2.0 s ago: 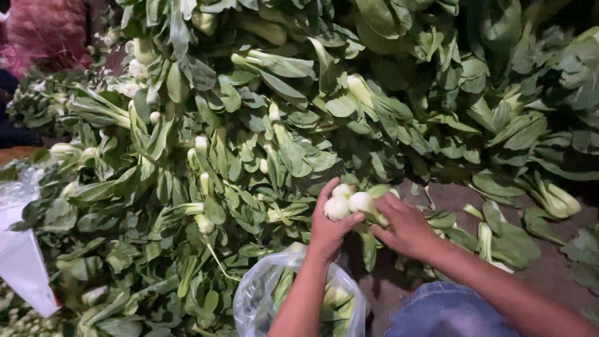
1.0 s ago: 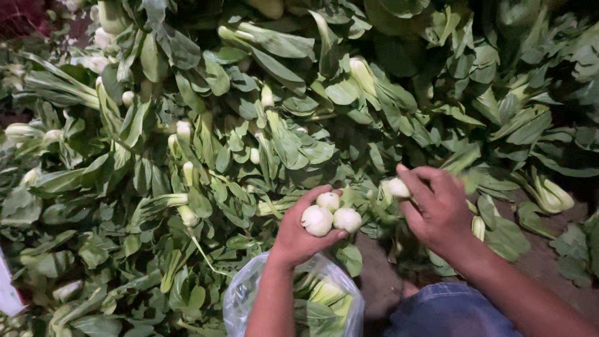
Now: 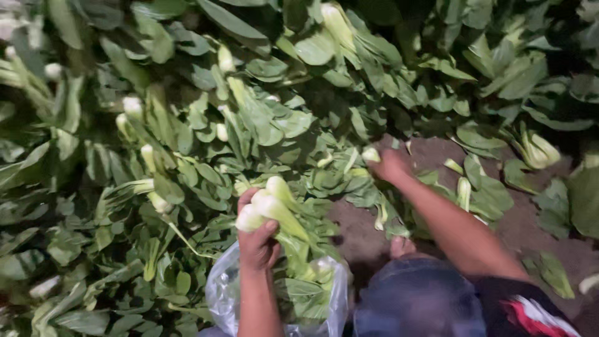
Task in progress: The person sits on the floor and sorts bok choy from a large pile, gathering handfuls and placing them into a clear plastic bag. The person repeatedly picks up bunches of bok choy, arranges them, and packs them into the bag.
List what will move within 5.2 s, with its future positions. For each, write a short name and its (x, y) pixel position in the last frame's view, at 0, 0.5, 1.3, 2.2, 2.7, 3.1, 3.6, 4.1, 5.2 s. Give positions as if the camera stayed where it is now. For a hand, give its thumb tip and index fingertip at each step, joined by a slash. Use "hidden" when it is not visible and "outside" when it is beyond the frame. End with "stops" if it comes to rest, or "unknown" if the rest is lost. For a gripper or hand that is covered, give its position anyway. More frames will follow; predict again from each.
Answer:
large bunch of bok choy: (279, 223) (307, 193) (254, 196) (274, 170) (248, 189) (260, 265) (245, 306) (254, 294) (314, 279)
thick-stemmed bok choy: (348, 37) (348, 37) (335, 22) (296, 153) hidden hidden hidden hidden hidden
left hand: (273, 223)/(255, 191) (308, 205)/(279, 169) (246, 209)/(234, 163) (289, 185)/(243, 156) (261, 192)/(223, 164) (259, 271)/(222, 252) (248, 323)/(220, 290) (263, 320)/(239, 274) (304, 320)/(270, 261)
right hand: (365, 163)/(380, 153) (331, 189)/(330, 153) (329, 37)/outside (304, 173)/(301, 135) (282, 198)/(267, 156) (284, 237)/(278, 228) (228, 117)/(250, 63) (340, 137)/(321, 104) (334, 261)/(314, 214)

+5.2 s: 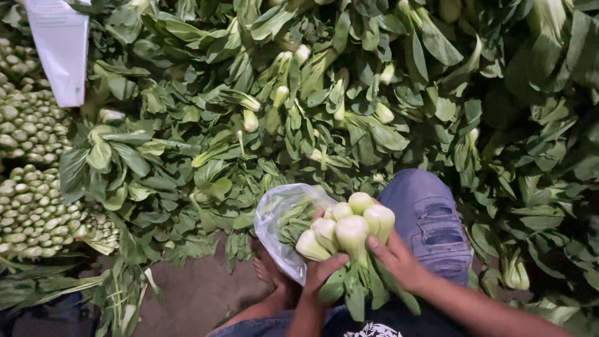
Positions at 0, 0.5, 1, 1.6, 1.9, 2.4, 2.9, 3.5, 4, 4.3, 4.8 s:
large bunch of bok choy: (350, 242) hidden hidden (306, 227) (313, 224) (260, 226) hidden hidden (260, 219) (272, 206) (181, 214)
right hand: (369, 240)/(371, 206) (367, 181)/(357, 178) (401, 124)/(419, 106) (331, 201)/(333, 173) (327, 220)/(341, 183) (294, 217)/(285, 190) (290, 44)/(297, 25) (324, 66)/(323, 32) (276, 184)/(282, 158) (298, 198)/(300, 139) (189, 163)/(182, 163)

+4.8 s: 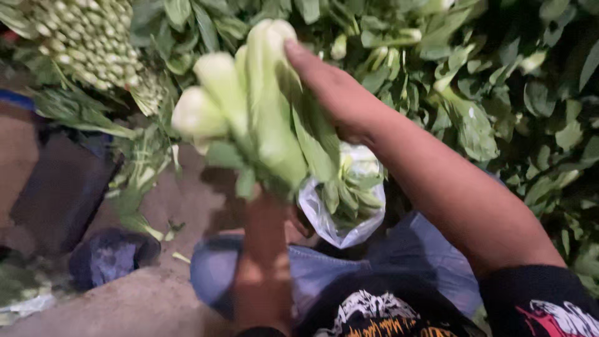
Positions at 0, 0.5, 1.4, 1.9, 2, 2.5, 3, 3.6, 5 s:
large bunch of bok choy: (257, 108) (261, 127) hidden hidden hidden (308, 132) (325, 141) (330, 149) (390, 95)
right hand: (296, 55)/(278, 54) (295, 144)/(296, 102) (416, 166)/(416, 145) unknown

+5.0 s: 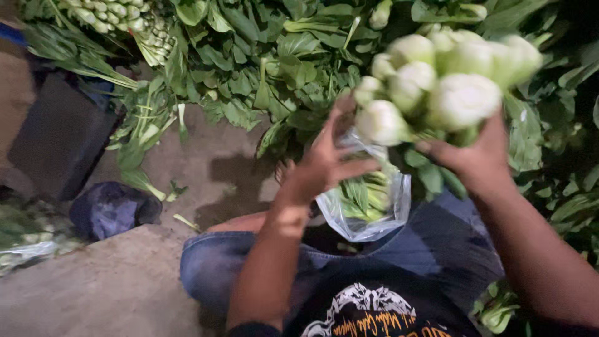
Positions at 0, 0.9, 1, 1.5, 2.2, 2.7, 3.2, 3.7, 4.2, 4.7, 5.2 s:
large bunch of bok choy: (445, 89) (352, 166) (340, 185) (340, 168) (339, 167) hidden hidden hidden hidden hidden hidden
clear plastic bag: (365, 192) (343, 173) (343, 177) (347, 170) (355, 168) (355, 167) (351, 169) (344, 162) (339, 168) (349, 182) (356, 180)
left hand: (369, 160)/(347, 119) (309, 176)/(306, 175) (302, 168)/(296, 167) (308, 160)/(301, 154) (326, 137)/(326, 127) (326, 136)/(328, 119) (316, 179)/(309, 158) (355, 191)/(345, 176) (329, 177)/(320, 160) (309, 173)/(309, 171) (334, 133)/(332, 118)
right hand: (418, 146)/(469, 86) (351, 197)/(378, 154) (346, 215)/(365, 167) (348, 204)/(352, 149) (343, 196)/(349, 145) (327, 164)/(340, 153) (340, 194)/(341, 160) (349, 186)/(351, 166) (324, 182)/(324, 162) (318, 209)/(317, 198) (333, 161)/(338, 139)

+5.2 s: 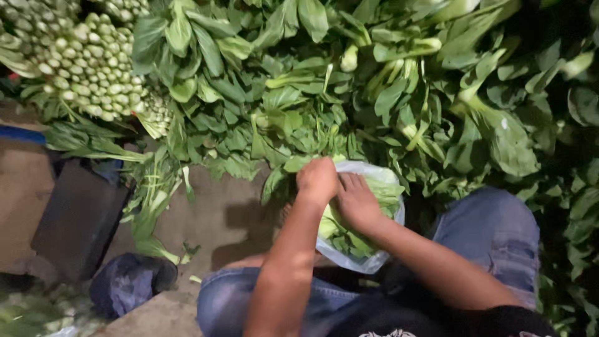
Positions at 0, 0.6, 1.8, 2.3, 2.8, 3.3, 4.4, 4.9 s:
clear plastic bag: (360, 215) (355, 208) (370, 212) (368, 218) (357, 197) (353, 220) (365, 225) (364, 217)
left hand: (331, 172)/(327, 159) (331, 163)/(332, 153) (314, 232)/(299, 210) (310, 225)/(303, 209) (317, 185)/(316, 174) (303, 203)/(302, 198) (324, 183)/(328, 168) (323, 180)/(326, 170)
right hand: (335, 199)/(336, 178) (331, 178)/(331, 174) (335, 231)/(330, 205) (331, 237)/(330, 224) (318, 214)/(319, 205) (343, 261)/(336, 251) (329, 201)/(327, 190) (332, 186)/(331, 185)

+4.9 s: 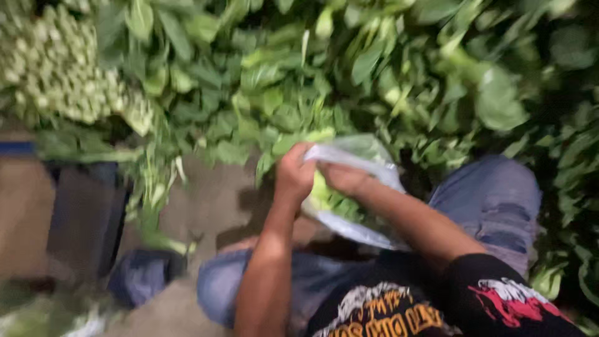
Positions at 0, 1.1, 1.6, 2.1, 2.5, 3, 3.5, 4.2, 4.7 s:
broad-leafed bok choy: (489, 89) (489, 89) (489, 95) (512, 124) (436, 75) outside stops
small bunch of bok choy: hidden hidden hidden hidden hidden outside outside (256, 102) (279, 82)
left hand: (309, 156)/(311, 145) (279, 168)/(279, 162) (288, 162)/(269, 138) (350, 159)/(347, 138) (351, 164)/(346, 142) (303, 131)/(296, 113) (299, 122)/(294, 105) (258, 94)/(253, 81) (262, 78)/(266, 56)
right hand: (322, 161)/(322, 160) (323, 230)/(317, 219) (437, 81)/(457, 64) (477, 132)/(490, 101) (416, 86)/(414, 53) outside outside outside (314, 97)/(305, 59)

